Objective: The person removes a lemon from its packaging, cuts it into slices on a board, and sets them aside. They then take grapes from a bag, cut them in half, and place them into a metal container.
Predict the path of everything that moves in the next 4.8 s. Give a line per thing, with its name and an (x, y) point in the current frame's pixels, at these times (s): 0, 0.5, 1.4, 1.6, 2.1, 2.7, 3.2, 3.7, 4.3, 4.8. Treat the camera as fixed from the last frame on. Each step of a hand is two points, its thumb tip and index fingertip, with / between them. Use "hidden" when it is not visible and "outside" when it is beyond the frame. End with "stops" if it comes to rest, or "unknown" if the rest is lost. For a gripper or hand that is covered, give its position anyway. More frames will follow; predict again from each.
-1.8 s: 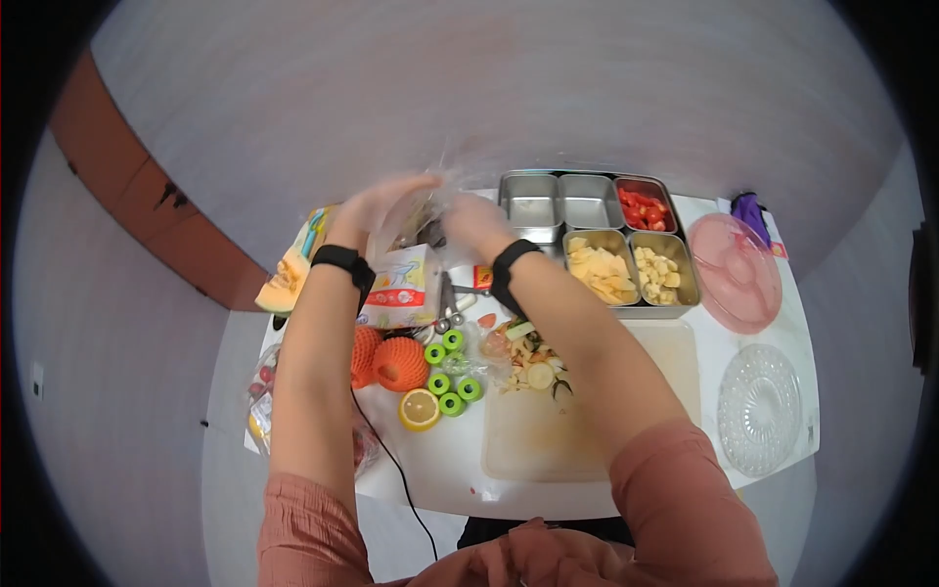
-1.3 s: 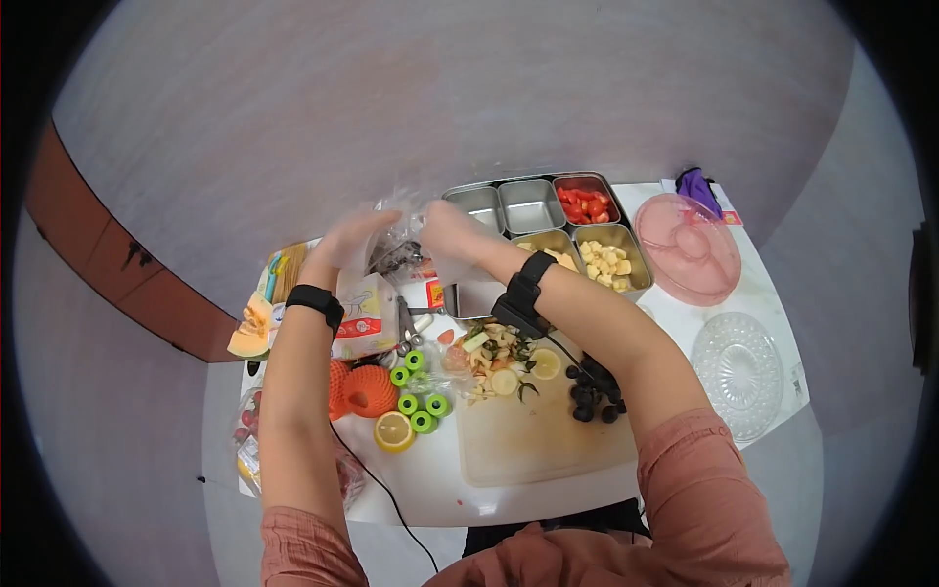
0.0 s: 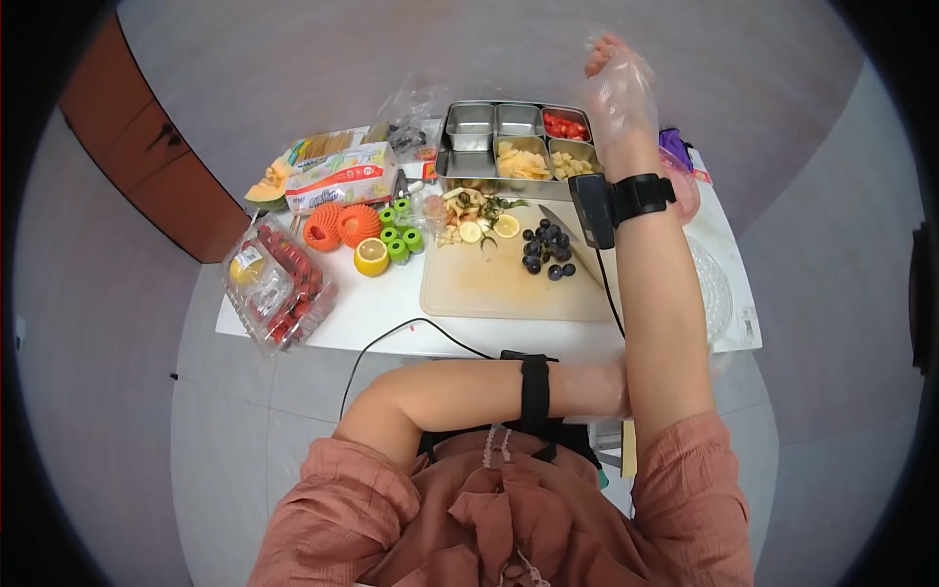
left hand: (650, 366)/(658, 354) (568, 326)/(571, 306) (391, 114)/(379, 97) (384, 114)/(375, 96) (384, 119)/(385, 104) (392, 126)/(395, 103) (395, 124)/(398, 108) (413, 140)/(410, 126) (458, 135)/(455, 108) (532, 269)/(524, 235)
right hand: (605, 45)/(605, 36) (618, 89)/(614, 77) (423, 136)/(410, 114) (425, 120)/(416, 98) (412, 133)/(413, 132) (416, 123)/(417, 122) (441, 112)/(443, 112) (487, 63)/(483, 64) (672, 222)/(661, 217) (608, 280)/(612, 269)

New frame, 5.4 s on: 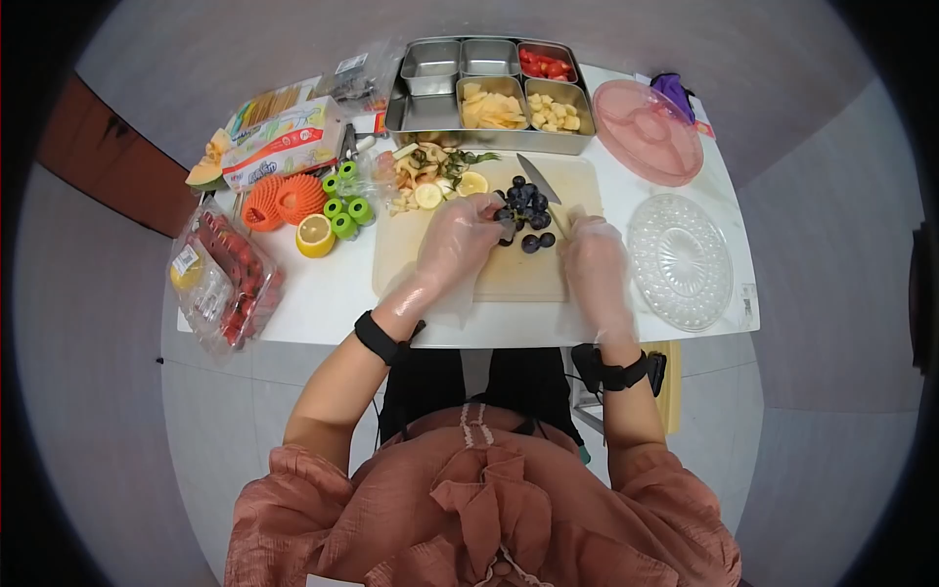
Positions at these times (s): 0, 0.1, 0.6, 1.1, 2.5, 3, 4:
knife with pale handle: (556, 201) (556, 203) (558, 209) (567, 213) (612, 264) (581, 281) (545, 282)
small bunch of dark grapes: (505, 217) (503, 214) (482, 215) (453, 223) (443, 241) stops
left hand: (497, 229)/(498, 200) (512, 229)/(507, 210) (485, 222)/(483, 208) (438, 231)/(441, 218) (523, 251)/(542, 233) (522, 266)/(521, 245) (370, 184)/(431, 159)
right hand: (570, 241)/(575, 229) (571, 240)/(575, 231) (576, 237)/(580, 238) (584, 246)/(587, 236) (615, 300)/(608, 285) (591, 312)/(586, 299) (510, 325)/(523, 298)

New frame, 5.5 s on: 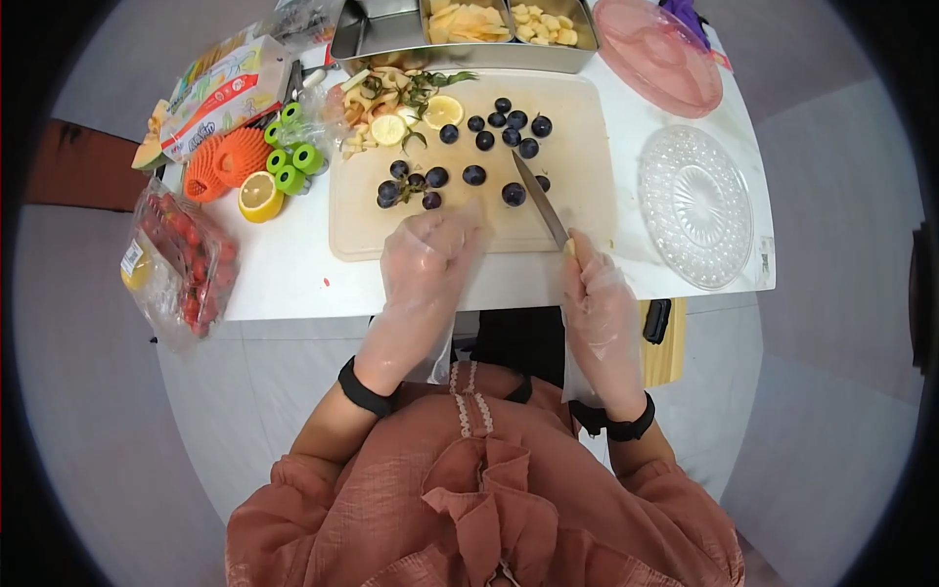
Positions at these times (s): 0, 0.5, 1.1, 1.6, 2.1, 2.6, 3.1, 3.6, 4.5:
knife with pale handle: (556, 229) (545, 225) (544, 224) (547, 228) (548, 230) (550, 231) (550, 234) (557, 240) (578, 270)
left hand: (469, 241)/(470, 231) (492, 210)/(488, 198) (504, 204)/(495, 192) (502, 202)/(491, 190) (497, 202)/(491, 196) (498, 202)/(490, 196) (502, 202)/(492, 196) (499, 204)/(492, 196) (482, 230)/(469, 199)
right hand: (568, 268)/(573, 239) (557, 261)/(562, 231) (562, 266)/(562, 229) (566, 265)/(567, 251) (571, 273)/(571, 253) (571, 281)/(573, 259) (575, 287)/(577, 247) (577, 289)/(581, 253) (591, 312)/(595, 276)

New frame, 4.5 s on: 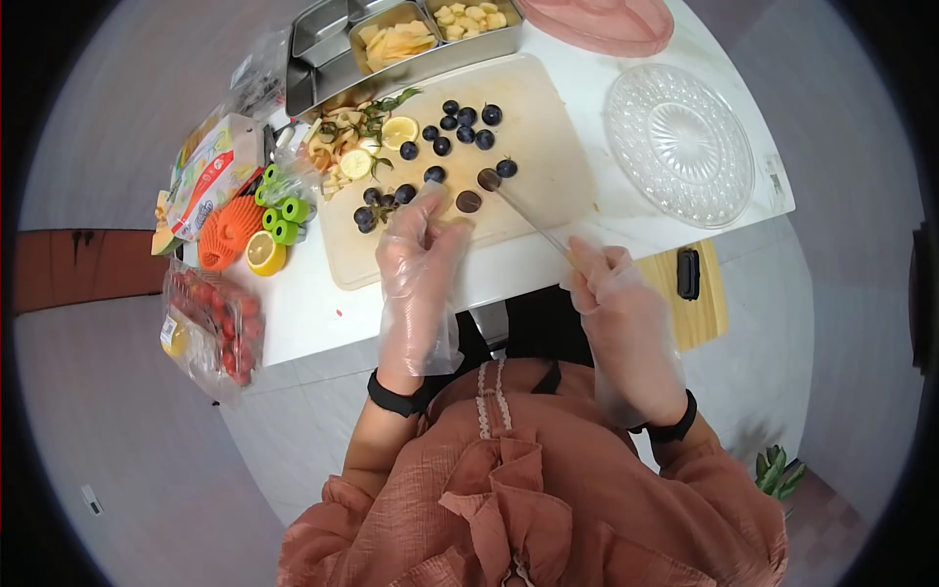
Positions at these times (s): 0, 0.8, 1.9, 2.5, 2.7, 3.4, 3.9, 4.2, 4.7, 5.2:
knife with pale handle: (556, 244) (551, 231) (544, 226) (552, 163) (560, 167) (561, 161) (573, 192) (571, 209) (558, 216) (537, 243)
dark grape: (469, 200) (477, 188) (452, 188) outside outside outside outside outside hidden hidden
dark grape: (506, 167) (506, 167) (506, 167) (506, 167) (506, 167) (506, 167) (506, 167) (506, 167) (501, 170) (479, 199)
left hand: (458, 230)/(441, 205) (488, 209)/(470, 168) (465, 193)/(454, 176) outside (374, 2)/outside (375, 1)/outside (444, 274)/(449, 255) (481, 195)/(478, 174) (496, 184)/(485, 157) (471, 214)/(467, 196)
right hand: (581, 283)/(576, 246) (586, 271)/(576, 239) (569, 258)/(566, 229) (567, 195)/(568, 162) (568, 196)/(569, 168) (576, 192)/(579, 167) (586, 225)/(586, 204) (589, 240)/(589, 216) (575, 249)/(577, 229) (563, 278)/(565, 273)

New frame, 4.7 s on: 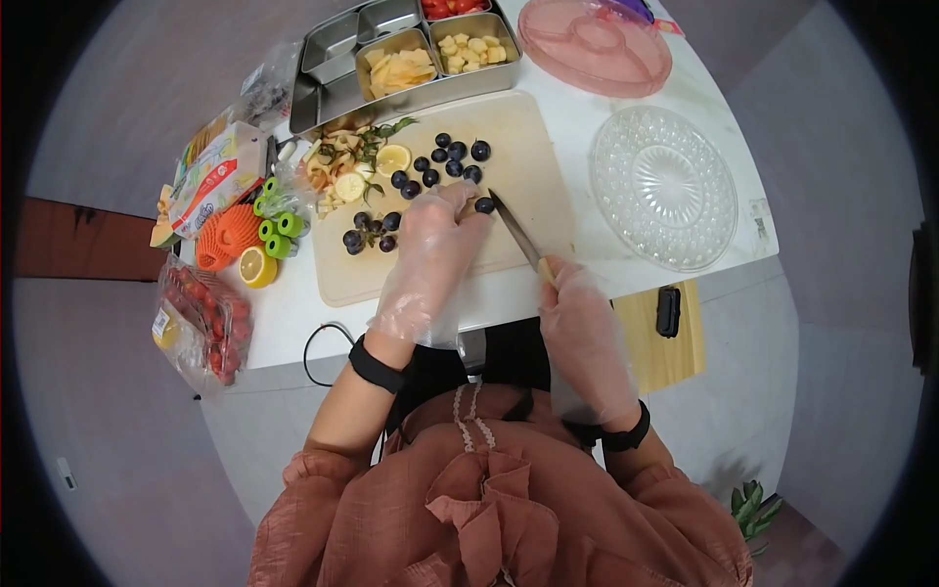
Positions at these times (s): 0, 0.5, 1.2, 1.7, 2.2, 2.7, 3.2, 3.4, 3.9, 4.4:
knife with pale handle: (534, 254) (512, 278) (514, 270) (507, 270) (507, 273) (507, 269) (505, 271) (503, 271) (499, 268) (509, 283)
dark grape: (484, 205) (462, 231) (469, 233) stops
left hand: (477, 220)/(470, 192) (453, 246)/(451, 228) (455, 246)/(457, 233) (457, 242)/(454, 231) (459, 243)/(457, 232) (458, 246)/(457, 242) stops
right hand: (547, 286)/(551, 267) (534, 313)/(537, 308) (525, 304)/(535, 288) (527, 323)/(531, 292) (516, 312)/(526, 295) (520, 316)/(522, 288) (518, 321)/(523, 287) (519, 331)/(518, 290) (515, 326)/(515, 283) (533, 347)/(532, 320)

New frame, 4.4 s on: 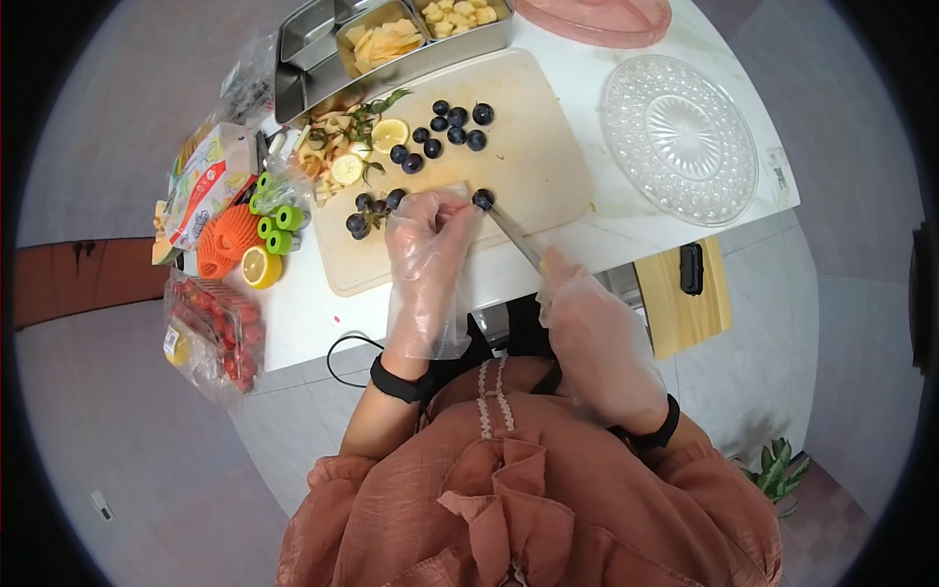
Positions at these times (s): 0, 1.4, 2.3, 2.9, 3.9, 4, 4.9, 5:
knife with pale handle: (530, 251) (554, 241) (553, 240) (548, 225) (555, 222) stops
dark grape: (483, 200) (497, 199) (363, 127) outside hidden hidden hidden hidden
dark grape: (412, 163) (412, 163) (412, 163) (412, 163) (412, 163) (412, 163) (438, 172) (466, 202)
left hand: (471, 214)/(466, 211) (507, 218)/(491, 169) (383, 137)/(380, 112) outside (327, 3)/(332, 3) (343, 39)/(347, 38) (433, 190)/(435, 164) (462, 217)/(461, 190)
right hand: (562, 319)/(558, 290) (577, 285)/(580, 270) (573, 272)/(571, 247) (569, 262)/(569, 236) (573, 258)/(568, 223) (574, 258)/(572, 223) (573, 261)/(573, 225) (571, 264)/(572, 230)

